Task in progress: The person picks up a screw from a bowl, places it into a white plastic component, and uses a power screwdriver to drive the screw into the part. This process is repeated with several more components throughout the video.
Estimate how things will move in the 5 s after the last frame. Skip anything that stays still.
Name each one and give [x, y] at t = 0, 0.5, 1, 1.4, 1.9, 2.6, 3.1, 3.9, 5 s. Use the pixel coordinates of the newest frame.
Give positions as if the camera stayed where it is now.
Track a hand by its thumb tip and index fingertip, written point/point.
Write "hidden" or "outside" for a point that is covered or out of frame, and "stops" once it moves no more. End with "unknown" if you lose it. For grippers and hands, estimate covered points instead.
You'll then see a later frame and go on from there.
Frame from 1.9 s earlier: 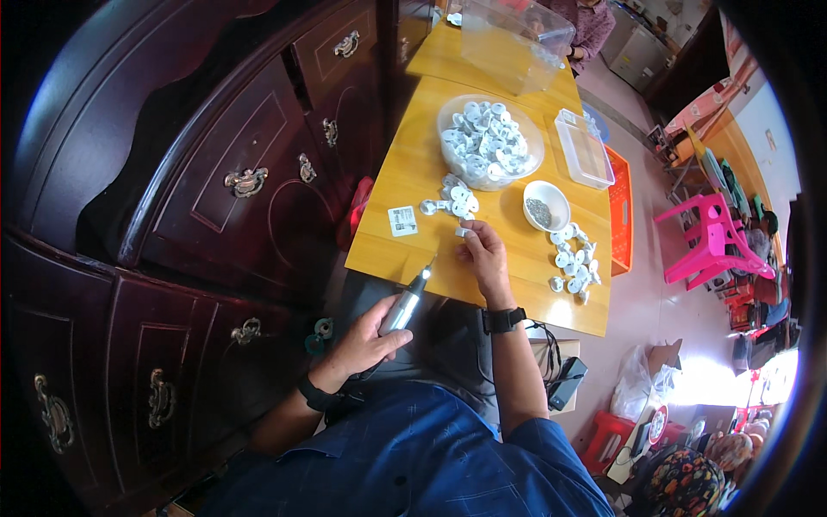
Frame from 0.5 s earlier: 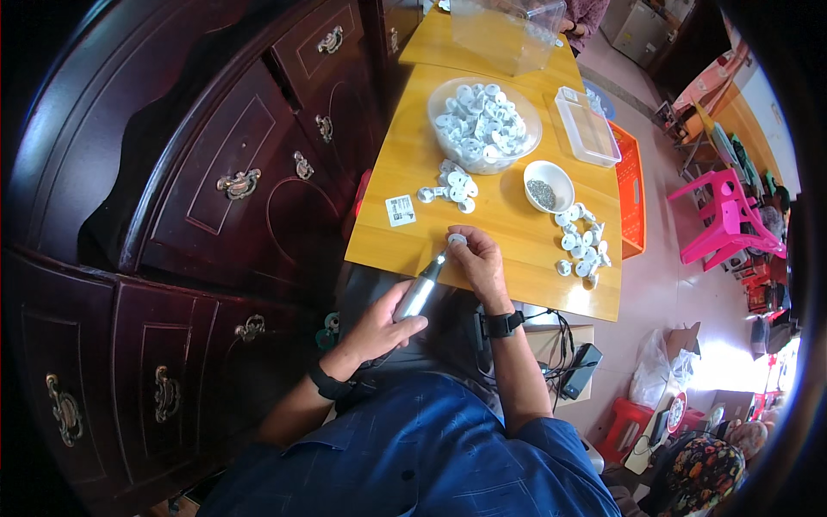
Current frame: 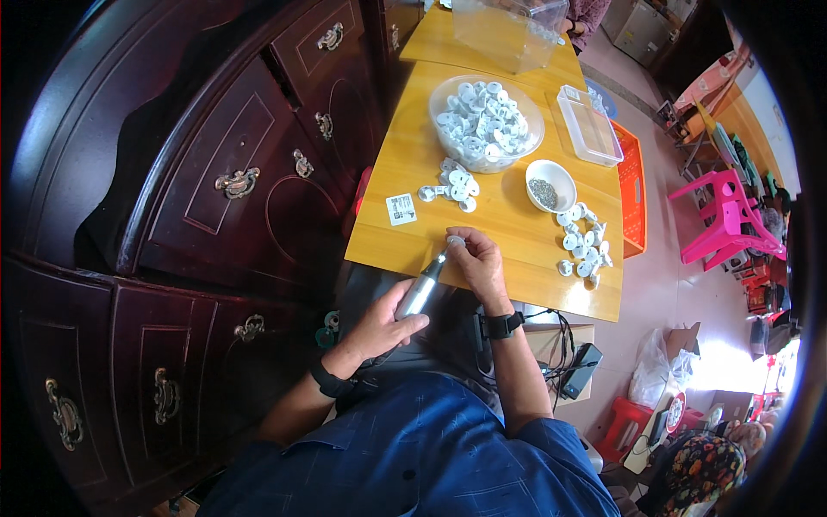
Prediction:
silver power screwdriver: [420, 292] [420, 291] [419, 291] [419, 290] [417, 292] [414, 294] [401, 296] [386, 297] [396, 304]
left hand: [427, 319]/[424, 286] [425, 316]/[423, 287] [425, 312]/[424, 289] [424, 311]/[426, 289] [421, 317]/[422, 293] [418, 322]/[419, 296] [405, 323]/[407, 293] [394, 324]/[393, 294] [401, 332]/[400, 299]
right hand: [452, 241]/[448, 231] [450, 245]/[449, 233] [448, 245]/[448, 233] [448, 245]/[448, 234] [507, 244]/[505, 239] [539, 188]/[542, 186] [542, 186]/[545, 186] [539, 183]/[544, 184] [542, 189]/[547, 185]

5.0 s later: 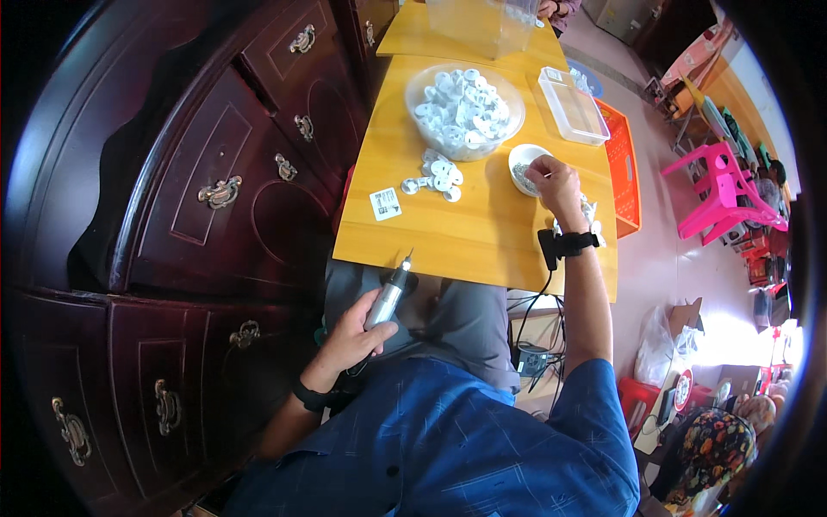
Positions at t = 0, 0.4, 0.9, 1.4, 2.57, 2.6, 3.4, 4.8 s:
silver power screwdriver: [388, 300] [389, 302] [403, 306] [404, 304] [394, 302] [394, 301] [388, 299] [394, 292]
round white plastic component: [424, 181] [424, 181] [424, 181] [424, 181] [424, 181] [424, 181] [435, 190] [425, 231]
small metal screw: hidden hidden [437, 248] [436, 248] [426, 248] [425, 246] [411, 242] [417, 242]
left hand: [394, 327]/[392, 295] [396, 331]/[392, 297] [411, 338]/[405, 296] [412, 334]/[406, 294] [404, 331]/[398, 295] [403, 330]/[396, 292] [396, 328]/[389, 291] [404, 323]/[396, 291]
right hand: [528, 173]/[533, 168] [530, 167]/[535, 163] [439, 233]/[435, 230] [441, 236]/[439, 232] [427, 239]/[425, 235] [426, 237]/[423, 233] [434, 195]/[436, 182] [422, 234]/[422, 223]

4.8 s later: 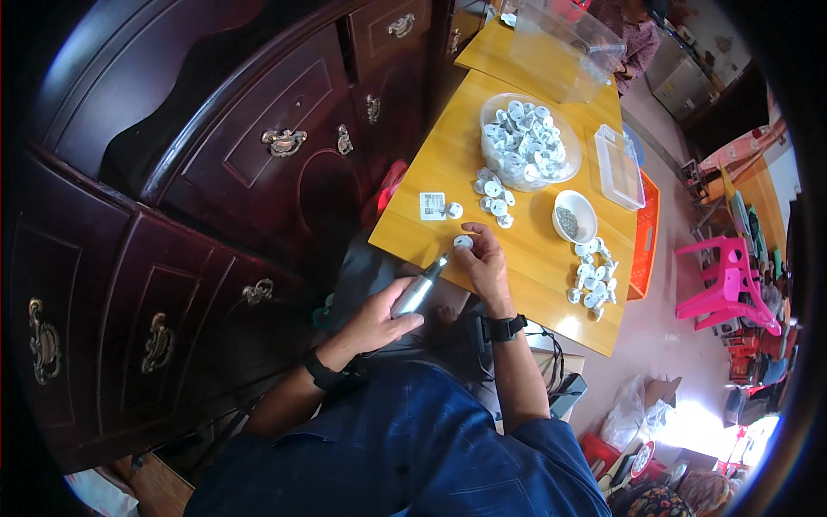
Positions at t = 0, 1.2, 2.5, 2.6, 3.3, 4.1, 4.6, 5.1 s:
right hand: [457, 244]/[459, 234] [455, 248]/[454, 239] [456, 252]/[455, 242] [456, 252]/[455, 242] [468, 249]/[468, 245] [572, 223]/[576, 220] [556, 209]/[559, 209] [568, 206]/[570, 207]

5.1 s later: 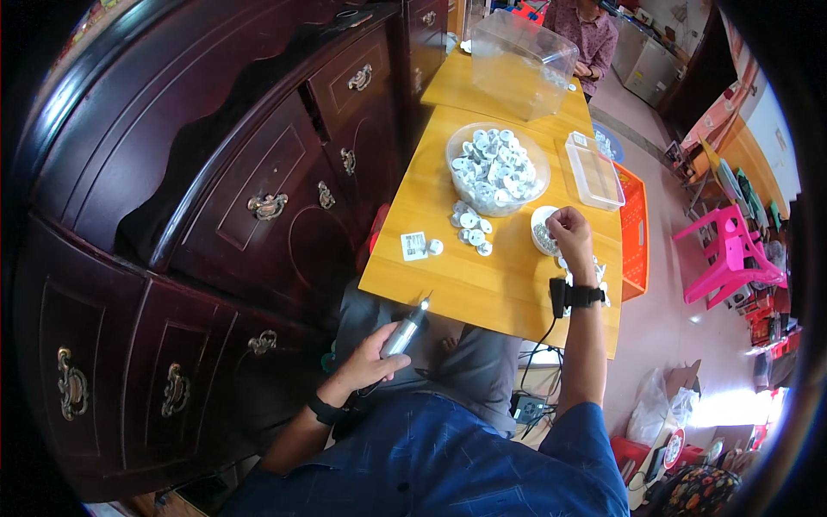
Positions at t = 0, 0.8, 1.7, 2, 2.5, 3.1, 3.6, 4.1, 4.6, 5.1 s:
round white plastic component: [435, 247] [435, 247] [435, 247] [435, 247] [435, 247] [435, 247] [435, 247] [437, 247] [450, 268] [439, 277]
small metal screw: hidden [438, 287] [440, 293] [437, 294] [437, 294] [431, 290] [425, 280] [425, 279] [426, 275] hidden
right hand: [546, 222]/[548, 222] [444, 284]/[441, 280] [444, 284]/[442, 280] [443, 285]/[441, 280] [440, 286]/[437, 281] [436, 286]/[432, 278] [447, 255]/[449, 239] [440, 246]/[437, 240] [447, 267]/[439, 260] [435, 279]/[431, 270]

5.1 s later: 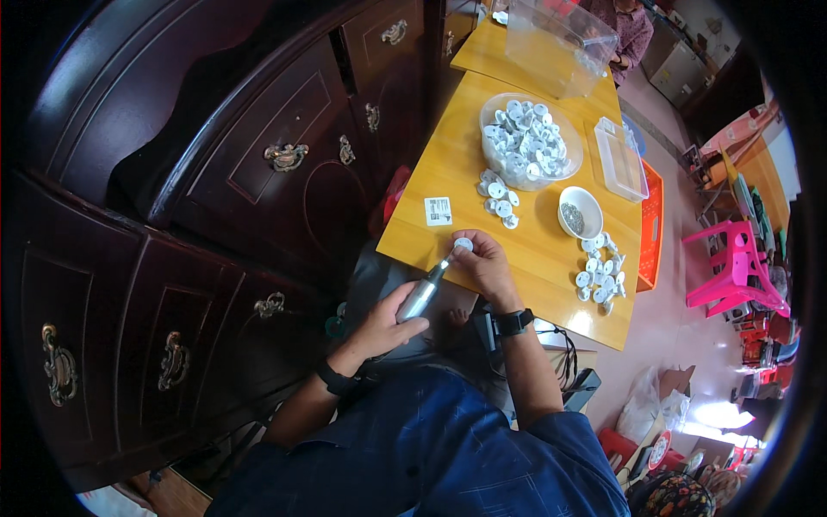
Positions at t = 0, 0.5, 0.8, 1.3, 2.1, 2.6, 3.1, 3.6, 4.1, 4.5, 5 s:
round white plastic component: [463, 246] [461, 247] [459, 248] [459, 248] [457, 248] [454, 250] [454, 251] [497, 252] hidden hidden hidden
right hand: [457, 247]/[454, 238] [454, 251]/[451, 241] [453, 251]/[450, 241] [454, 251]/[450, 242] [452, 253]/[449, 241] [450, 254]/[447, 245] [450, 254]/[448, 246] [493, 249]/[488, 239] [586, 250]/[583, 246] [599, 255]/[599, 248] [593, 231]/[594, 230]

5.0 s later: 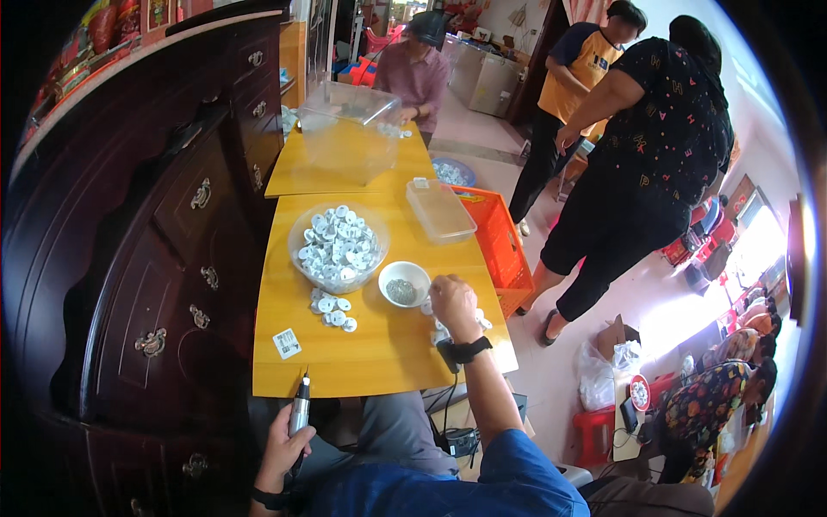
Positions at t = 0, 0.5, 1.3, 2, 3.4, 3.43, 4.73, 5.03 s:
silver power screwdriver: [298, 412] [299, 413] [297, 416] [297, 425] [320, 432] [319, 431] [318, 440] [319, 439]
small metal screw: hidden hidden hidden hidden [345, 375] [344, 375] [330, 393] [332, 392]
left hand: [313, 430]/[304, 407] [312, 431]/[303, 408] [310, 434]/[301, 412] [310, 443]/[300, 418] [332, 455]/[319, 421] [334, 455]/[321, 422] [330, 461]/[314, 428] [335, 460]/[319, 428]
right hand: [434, 290]/[434, 289] [408, 287]/[409, 285] [395, 286]/[400, 286] [398, 275]/[399, 272] [347, 363]/[345, 359] [347, 364]/[345, 360] [333, 382]/[331, 379] [333, 381]/[328, 372]

